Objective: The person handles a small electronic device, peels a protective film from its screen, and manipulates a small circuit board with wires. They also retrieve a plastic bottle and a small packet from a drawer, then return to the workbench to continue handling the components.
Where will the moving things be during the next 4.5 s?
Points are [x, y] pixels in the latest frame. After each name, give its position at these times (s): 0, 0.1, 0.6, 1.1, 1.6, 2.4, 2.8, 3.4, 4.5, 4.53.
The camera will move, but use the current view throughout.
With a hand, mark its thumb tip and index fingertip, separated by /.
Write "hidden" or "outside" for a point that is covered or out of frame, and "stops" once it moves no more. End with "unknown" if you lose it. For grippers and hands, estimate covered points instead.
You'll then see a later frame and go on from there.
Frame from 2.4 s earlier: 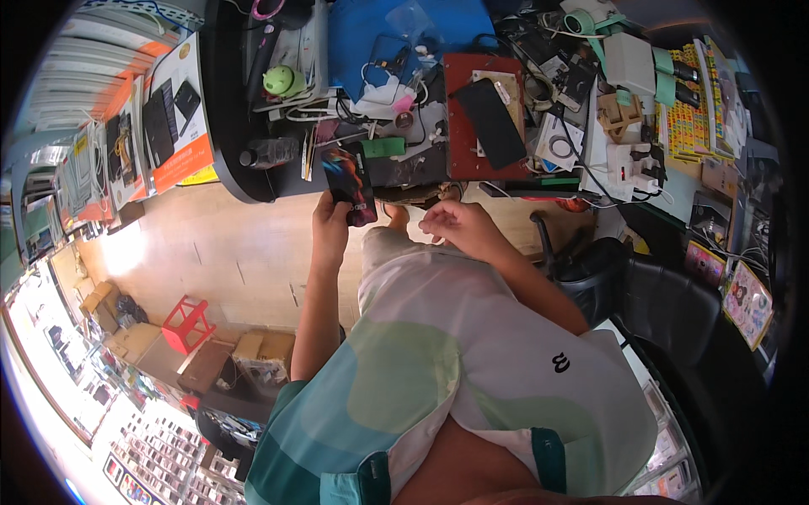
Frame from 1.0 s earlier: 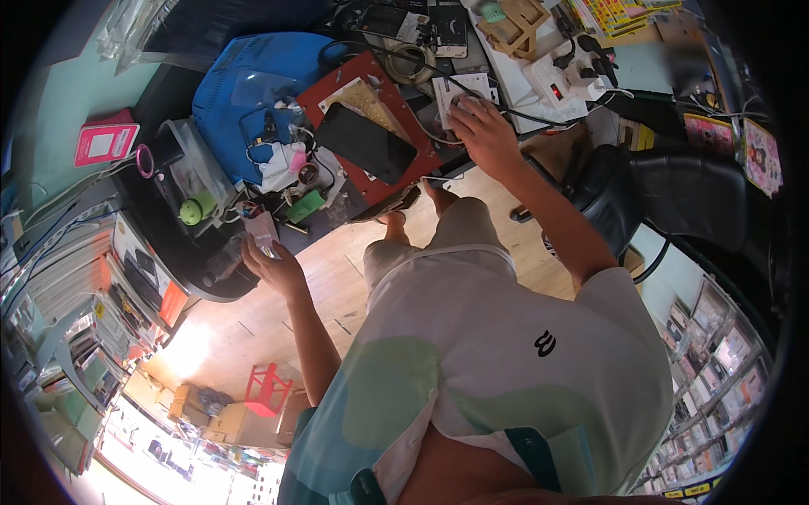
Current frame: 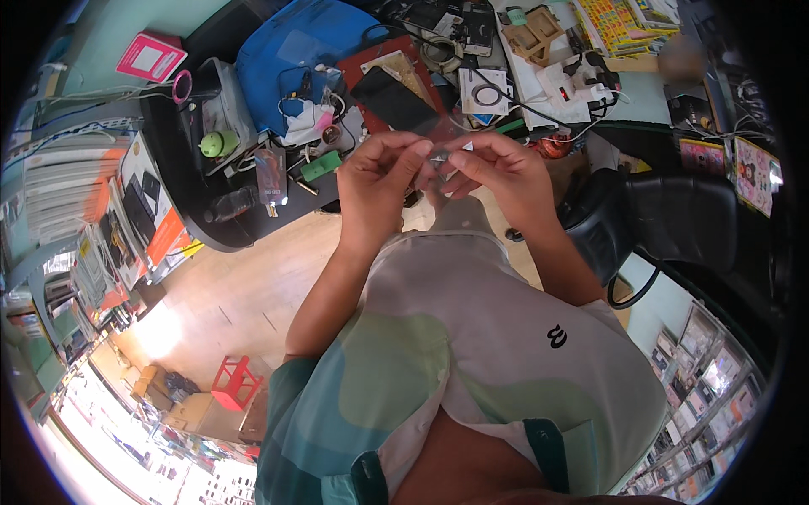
black smartphone: [394, 102] [394, 102] [394, 102] [394, 102] [394, 102] [394, 102] [394, 102] [394, 102] [380, 75] [380, 71]
clear plastic film: [442, 154] [438, 157] [419, 200] [412, 187] [397, 204] [363, 228] [361, 233] [505, 144] hidden hidden
left hand: [418, 145]/[421, 142] [415, 151]/[419, 151] [377, 176]/[390, 177] [391, 183]/[392, 176] [358, 192]/[358, 195] [317, 225]/[322, 227] [312, 228]/[318, 227] [348, 114]/[341, 109] [337, 74]/[340, 75] [339, 72]/[341, 72]
right hand: [461, 155]/[450, 148] [456, 158]/[445, 151] [422, 178]/[412, 175] [428, 173]/[422, 165] [394, 183]/[387, 177] [355, 209]/[353, 205] [353, 213]/[353, 208] [483, 110]/[480, 110] [438, 80]/[443, 59] [434, 79]/[440, 58]

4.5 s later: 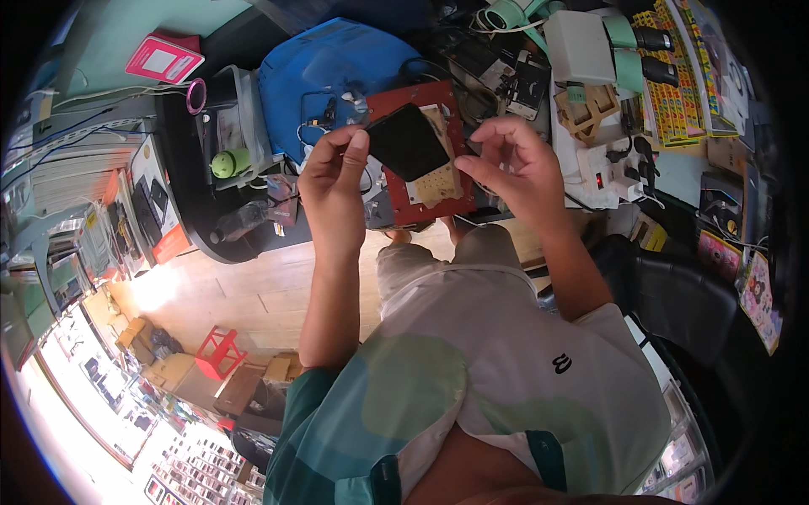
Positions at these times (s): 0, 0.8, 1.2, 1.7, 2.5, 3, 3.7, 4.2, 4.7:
clear plastic film: hidden [427, 150] [411, 153] hidden hidden hidden hidden hidden hidden
left hand: [360, 138]/[364, 134] [372, 148]/[377, 139] [362, 147]/[366, 132] [398, 163]/[370, 127] stops
right hand: [464, 167]/[477, 140] [450, 153]/[456, 134] [431, 159]/[439, 144] [418, 166]/[424, 153] stops

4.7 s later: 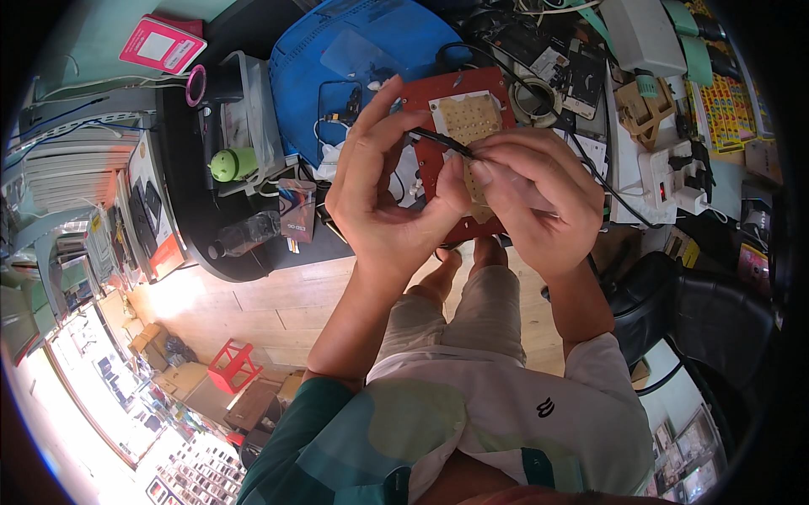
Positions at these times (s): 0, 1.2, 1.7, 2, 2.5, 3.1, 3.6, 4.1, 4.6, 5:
black smartphone: [455, 144] [437, 142] [419, 156] [389, 175] [331, 287] [309, 311] [309, 293] [333, 316] [318, 326] [317, 327]
clear plastic film: hidden hidden [416, 166] [392, 191] [327, 299] [304, 319] [301, 295] [314, 297] [308, 313] [306, 314]
clear plastic bottle with black cap: [247, 234] [247, 234] [247, 234] [247, 234] [240, 231] [232, 235] [223, 275] [218, 285] [205, 292] [200, 300]
left hand: [456, 162]/[419, 113] [433, 153]/[398, 115] [396, 162]/[365, 138] [369, 187]/[350, 169] [304, 305]/[305, 282] [286, 320]/[282, 300] [281, 289]/[270, 269] [286, 280]/[284, 265] [279, 286]/[272, 275] [277, 291]/[272, 276]
right hand: [484, 170]/[492, 148] [461, 167]/[468, 137] [517, 104]/[525, 78] [366, 117]/[348, 94] [258, 233]/[224, 206] [249, 247]/[224, 214] [243, 228]/[182, 254] [198, 233]/[178, 264] [179, 234]/[165, 270] [175, 246]/[162, 281]

